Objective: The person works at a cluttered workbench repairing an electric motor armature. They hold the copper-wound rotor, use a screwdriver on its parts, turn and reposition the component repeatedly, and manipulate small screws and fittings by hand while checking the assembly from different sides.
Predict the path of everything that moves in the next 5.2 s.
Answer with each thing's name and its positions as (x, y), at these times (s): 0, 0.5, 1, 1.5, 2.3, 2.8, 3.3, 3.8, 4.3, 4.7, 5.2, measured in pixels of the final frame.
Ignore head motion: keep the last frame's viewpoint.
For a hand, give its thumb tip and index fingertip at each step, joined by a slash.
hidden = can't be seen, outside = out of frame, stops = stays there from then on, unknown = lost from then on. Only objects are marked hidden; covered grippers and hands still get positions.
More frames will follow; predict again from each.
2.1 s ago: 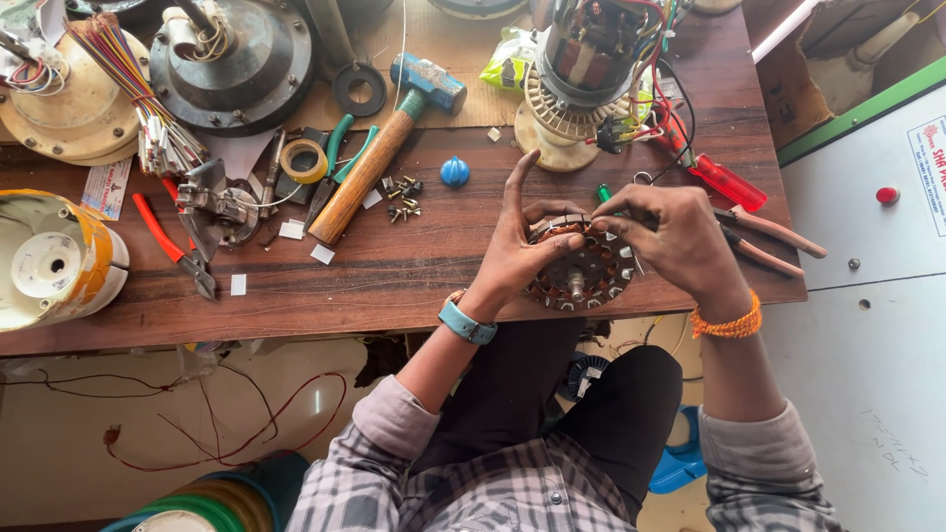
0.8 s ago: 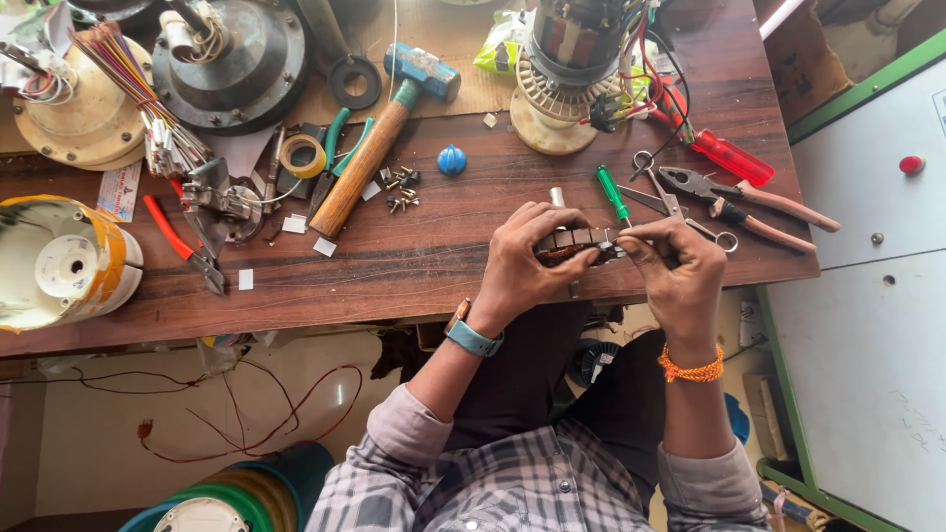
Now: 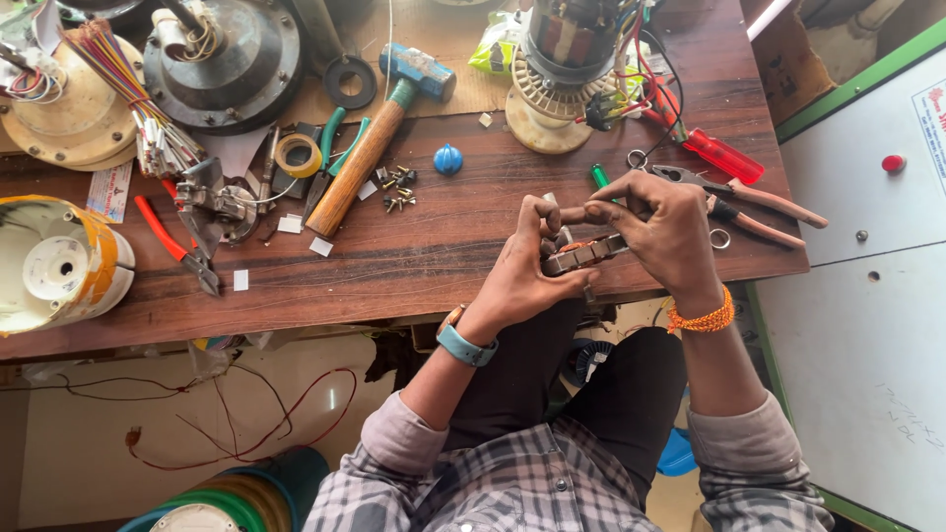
left hand: (596, 275)/(557, 224) (594, 279)/(570, 201) (600, 265)/(574, 205) (598, 268)/(555, 225) (597, 267)/(555, 222) (603, 277)/(583, 234) (603, 261)/(589, 218) (604, 263)/(595, 228) (595, 277)/(568, 210) (604, 269)/(572, 190) (607, 265)/(569, 195)
right hand: (593, 204)/(597, 196) (599, 221)/(605, 213) (606, 259)/(614, 250) (606, 256)/(610, 249) (614, 254)/(622, 248) (608, 265)/(616, 264) (648, 245)/(660, 241) (624, 221)/(627, 211) (599, 204)/(607, 193) (612, 243)/(620, 233) (625, 247)/(635, 243)

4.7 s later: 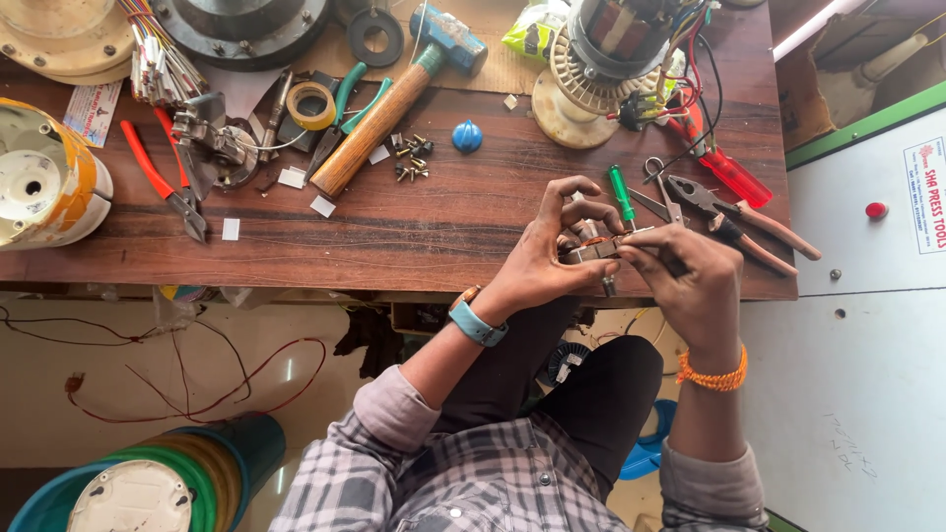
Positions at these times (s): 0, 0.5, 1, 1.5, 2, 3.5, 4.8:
left hand: (614, 270)/(594, 187) (615, 267)/(591, 192) (615, 268)/(581, 178) (615, 269)/(585, 189) (617, 269)/(618, 217) (607, 280)/(598, 208) (623, 276)/(609, 239)
right hand: (625, 246)/(635, 237) (636, 251)/(646, 249) (631, 249)/(640, 242) (628, 255)/(637, 250) (621, 279)/(627, 279) (608, 219)/(614, 205) (624, 278)/(632, 276)

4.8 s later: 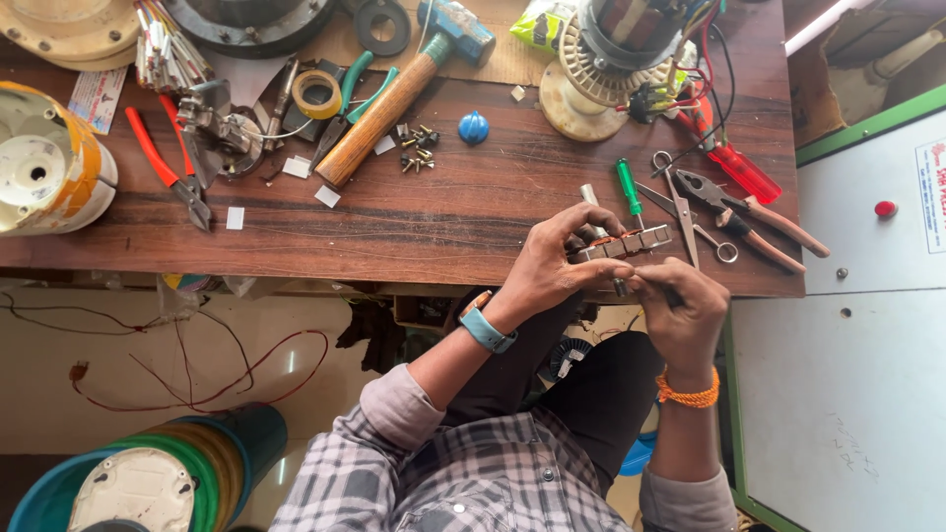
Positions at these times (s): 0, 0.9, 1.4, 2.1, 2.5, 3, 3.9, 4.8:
left hand: (631, 269)/(617, 231) (628, 263)/(630, 229) (623, 260)/(624, 224) (638, 262)/(618, 211) (643, 274)/(634, 201) (653, 263)/(643, 198) (643, 269)/(619, 227) (619, 267)/(623, 236)
right hand: (631, 271)/(639, 270) (683, 218)/(692, 208) (676, 211)/(686, 202) (634, 194)/(640, 180) (628, 193)/(636, 178) (644, 177)/(654, 168) (650, 270)/(661, 271) (657, 234)/(672, 236)

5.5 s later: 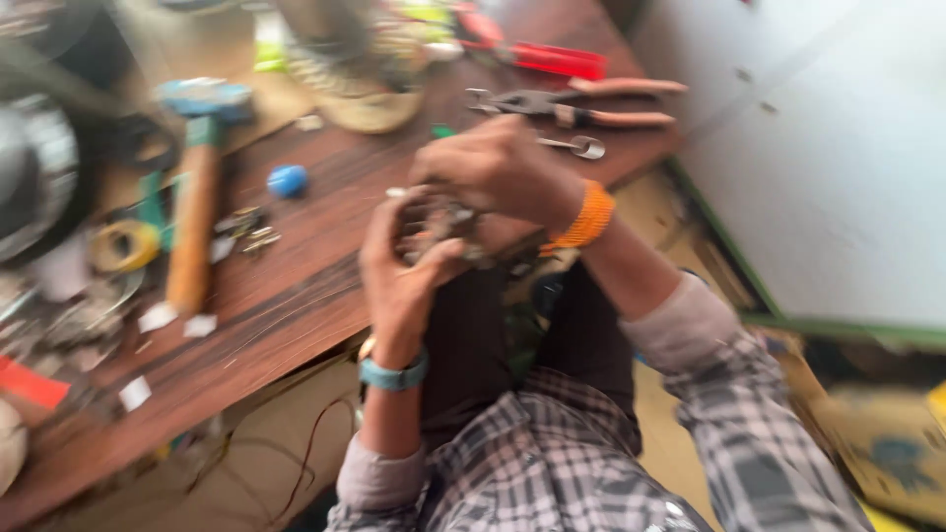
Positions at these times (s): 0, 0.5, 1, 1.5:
round copper-wound motor armature: (433, 229) (447, 217) (451, 208) (445, 198)
shiny silver metal shaft: (436, 226) (445, 214) stops
left hand: (465, 241)/(426, 197) (472, 219)/(453, 182) (473, 214)/(451, 193) (458, 197)/(422, 172)
right hand: (423, 192)/(430, 180) (425, 196)/(435, 180) (467, 202)/(463, 186) (486, 212)/(485, 206)

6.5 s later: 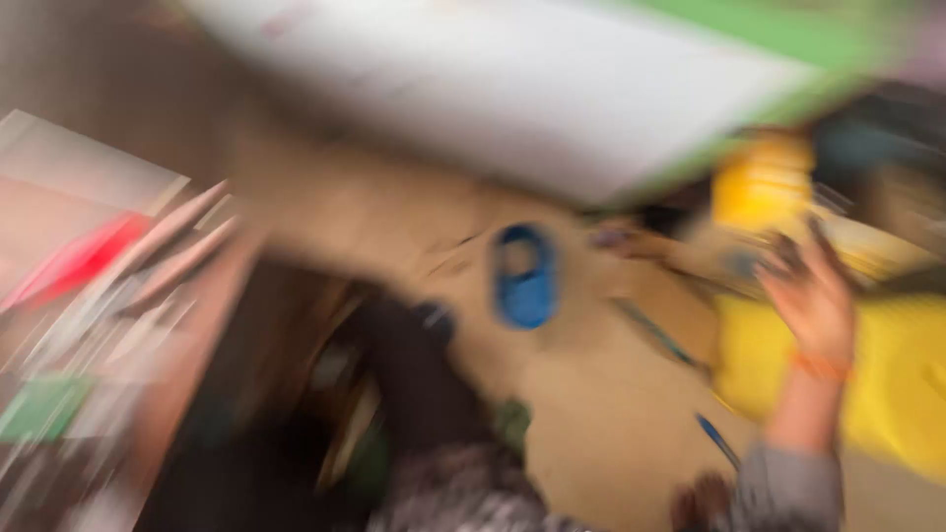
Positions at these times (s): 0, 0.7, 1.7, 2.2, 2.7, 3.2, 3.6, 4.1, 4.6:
dark steel shaft: hidden (140, 479) (228, 413) outside outside outside outside outside outside
left hand: (72, 363)/(61, 358) outside outside outside outside outside outside outside outside
right hand: (810, 238)/(807, 215) (73, 518)/(85, 494) (170, 418)/(185, 413) outside outside outside outside outside (44, 481)/(44, 496)

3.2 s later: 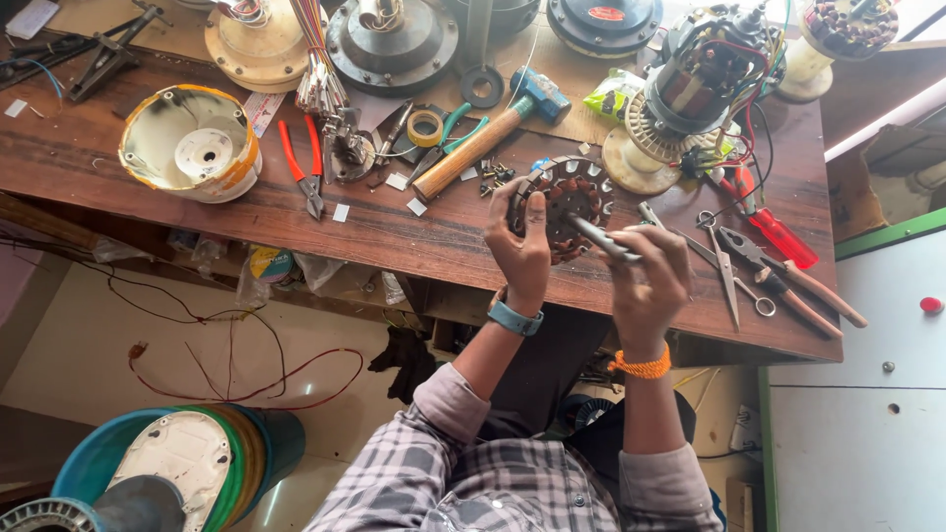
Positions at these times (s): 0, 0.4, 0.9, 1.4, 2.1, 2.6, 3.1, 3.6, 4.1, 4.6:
round copper-wound motor armature: (562, 210) (572, 215) (593, 217) (588, 234) (602, 248) (600, 259) (605, 256) (608, 258) (625, 272) (622, 259)
dark steel shaft: (603, 241) (593, 241) (583, 220) (577, 232) (590, 231) (593, 238) (594, 234) (599, 236) (602, 249) (598, 239)
left hand: (538, 195)/(532, 183) (552, 201)/(545, 185) (579, 217)/(567, 196) (583, 229)/(574, 206) (600, 258)/(599, 228) (602, 270)/(604, 242) (599, 266)/(604, 238) (603, 272)/(610, 239) (638, 308)/(621, 219) (644, 287)/(631, 253)
right hand: (597, 248)/(617, 231) (596, 255)/(610, 234) (596, 265)/(604, 249) (656, 282)/(641, 281) (625, 290)/(616, 281) (646, 259)/(652, 250) (641, 238)/(646, 229) (623, 232)/(635, 224) (611, 232)/(631, 224) (625, 219)/(644, 212)

